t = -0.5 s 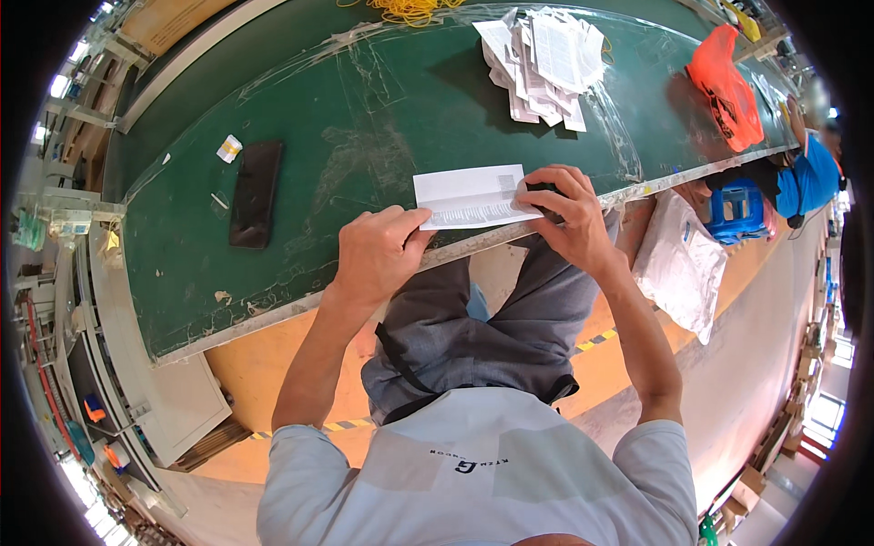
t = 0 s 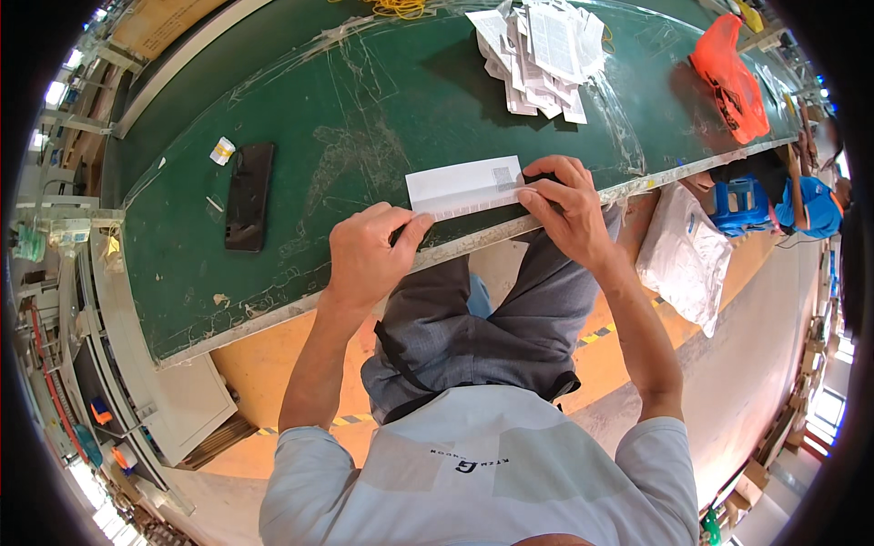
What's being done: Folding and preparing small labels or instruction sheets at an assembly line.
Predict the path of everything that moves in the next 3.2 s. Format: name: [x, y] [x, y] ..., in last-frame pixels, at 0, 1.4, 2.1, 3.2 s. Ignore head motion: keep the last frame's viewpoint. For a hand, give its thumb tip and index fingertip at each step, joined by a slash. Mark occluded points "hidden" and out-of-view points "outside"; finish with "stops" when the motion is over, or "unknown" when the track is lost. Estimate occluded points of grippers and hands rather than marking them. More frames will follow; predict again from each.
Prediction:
left hand: [426, 225]/[417, 216] [426, 209]/[431, 200] [417, 243]/[419, 215] [421, 182]/[402, 183]
right hand: [522, 203]/[527, 195] [468, 264]/[462, 217] [523, 227]/[525, 199] [508, 169]/[523, 171]

